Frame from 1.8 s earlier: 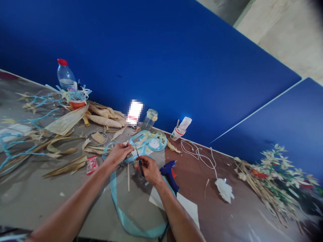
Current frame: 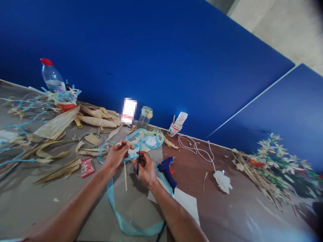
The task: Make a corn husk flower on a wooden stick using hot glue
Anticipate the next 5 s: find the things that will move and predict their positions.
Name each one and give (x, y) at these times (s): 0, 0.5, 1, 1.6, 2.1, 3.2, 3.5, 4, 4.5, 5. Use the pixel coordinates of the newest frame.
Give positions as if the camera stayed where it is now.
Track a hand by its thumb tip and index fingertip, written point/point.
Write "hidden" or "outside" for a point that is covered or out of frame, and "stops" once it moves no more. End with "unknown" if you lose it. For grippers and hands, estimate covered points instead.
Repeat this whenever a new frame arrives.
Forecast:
black-handled scissors: (139, 157) (134, 161) (147, 150) (145, 151) (146, 151) (135, 162) stops
small corn husk piece: (131, 146) (130, 147) (132, 149) (139, 155) (135, 152) (129, 146) (130, 146) (129, 146) (127, 144) (126, 144)
left hand: (132, 143)/(131, 147) (131, 143)/(130, 148) (135, 148)/(132, 154) (140, 153)/(138, 157) (138, 151)/(133, 155) (131, 145)/(130, 148) (131, 147)/(130, 149) (132, 146)/(129, 149) (132, 146)/(128, 143) (131, 146)/(127, 142)
right hand: (133, 161)/(136, 153) (130, 165)/(131, 159) (139, 153)/(144, 146) (138, 152)/(144, 147) (140, 153)/(144, 147) (128, 165)/(130, 162) (129, 165)/(130, 161) (129, 166)/(130, 162) (127, 167)/(129, 163) (127, 166)/(128, 164)

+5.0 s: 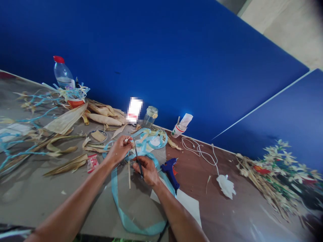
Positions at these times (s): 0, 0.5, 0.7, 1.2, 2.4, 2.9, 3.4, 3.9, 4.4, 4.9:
black-handled scissors: (138, 161) (138, 160) (138, 160) (138, 159) (152, 150) (151, 151) (151, 151) (150, 152) (142, 158) (140, 159)
small corn husk piece: (132, 143) (133, 142) (132, 142) (131, 141) (137, 145) (139, 149) (140, 151) (139, 149) (134, 142) (134, 143)
left hand: (136, 144)/(132, 140) (137, 144)/(133, 140) (136, 143)/(132, 140) (136, 143)/(132, 140) (140, 147)/(138, 145) (143, 151)/(140, 151) (144, 152)/(140, 151) (143, 151)/(139, 151) (135, 142)/(133, 143) (136, 143)/(133, 143)
right hand: (132, 164)/(133, 162) (133, 163)/(132, 160) (133, 163)/(132, 161) (133, 165)/(132, 162) (144, 154)/(150, 146) (145, 154)/(151, 147) (144, 153)/(151, 146) (143, 153)/(150, 147) (136, 163)/(138, 155) (135, 164)/(134, 159)

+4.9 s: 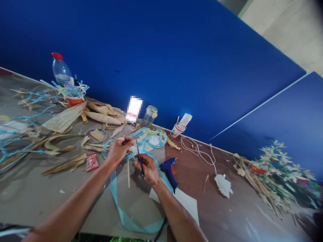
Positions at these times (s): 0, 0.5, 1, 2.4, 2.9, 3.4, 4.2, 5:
black-handled scissors: (139, 158) (139, 158) (138, 158) (156, 149) (153, 149) (149, 152) (140, 157) (140, 156)
small corn husk piece: (134, 142) (133, 141) (132, 142) (142, 152) (144, 152) (141, 150) (137, 145) (137, 145)
left hand: (135, 142)/(133, 142) (134, 142)/(133, 142) (134, 142)/(133, 142) (147, 152)/(141, 153) (146, 151)/(141, 152) (144, 149)/(140, 151) (139, 147)/(136, 147) (140, 146)/(136, 148)
right hand: (134, 163)/(134, 158) (134, 164)/(133, 159) (133, 163)/(133, 160) (149, 151)/(155, 145) (146, 152)/(152, 145) (142, 155)/(147, 147) (135, 160)/(134, 154) (134, 160)/(135, 154)

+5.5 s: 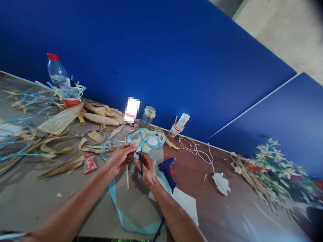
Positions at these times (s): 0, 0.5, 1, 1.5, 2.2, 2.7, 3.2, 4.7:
black-handled scissors: (141, 157) (140, 158) (140, 156) (141, 157) (144, 155) (152, 151) (155, 150) (140, 157)
small corn husk piece: (136, 146) (137, 146) (136, 146) (136, 146) (136, 147) (137, 150) (140, 151) (135, 143)
left hand: (139, 147)/(134, 149) (139, 149)/(136, 150) (139, 149)/(135, 151) (139, 149)/(135, 150) (139, 147)/(135, 149) (140, 154)/(140, 154) (144, 151)/(141, 154) (137, 144)/(135, 147)
right hand: (136, 160)/(136, 154) (135, 161)/(134, 155) (135, 161)/(135, 156) (136, 160)/(136, 156) (139, 157)/(140, 152) (144, 153)/(150, 145) (148, 151)/(154, 146) (135, 163)/(134, 158)

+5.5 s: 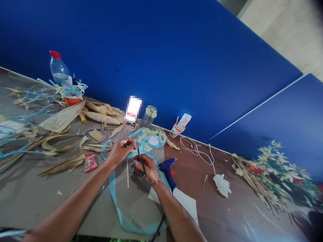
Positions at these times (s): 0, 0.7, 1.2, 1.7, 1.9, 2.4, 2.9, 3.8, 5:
black-handled scissors: (140, 158) (138, 159) (138, 159) (143, 155) (150, 151) (149, 152) (148, 153) (137, 160) (143, 154)
small corn husk piece: (134, 143) (133, 143) (133, 143) (133, 144) (136, 147) (141, 153) (137, 149) (133, 145) (133, 144)
left hand: (136, 145)/(135, 146) (136, 144)/(134, 146) (135, 144)/(133, 146) (136, 144)/(134, 148) (139, 148)/(137, 152) (143, 152)/(140, 154) (141, 149)/(136, 153) (137, 147)/(134, 150) (137, 145)/(133, 147)
right hand: (136, 163)/(134, 161) (134, 163)/(133, 162) (133, 163)/(132, 162) (137, 158)/(139, 152) (141, 154)/(147, 146) (142, 154)/(148, 147) (140, 157)/(145, 149) (132, 165)/(132, 160) (138, 157)/(140, 154)

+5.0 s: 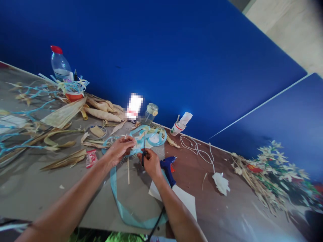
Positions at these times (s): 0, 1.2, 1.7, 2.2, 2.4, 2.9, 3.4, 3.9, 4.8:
black-handled scissors: (144, 151) (139, 155) (138, 155) (142, 151) (143, 150) (143, 153) (144, 150) stops
small corn husk piece: (134, 141) (134, 140) (133, 140) (134, 141) (134, 141) (135, 143) (136, 143) (137, 145) (143, 150)
left hand: (139, 142)/(134, 144) (137, 142)/(133, 145) (137, 142)/(133, 145) (138, 141)/(132, 144) (139, 141)/(133, 144) (139, 143)/(135, 144) (140, 144)/(135, 146) (141, 145)/(135, 146) (146, 152)/(142, 156)
right hand: (139, 154)/(141, 151) (134, 159)/(133, 157) (133, 159)/(133, 158) (138, 155)/(140, 150) (140, 156)/(143, 149) (143, 157)/(146, 156) (144, 156)/(146, 155) (148, 149)/(145, 144) (150, 150)/(149, 151)

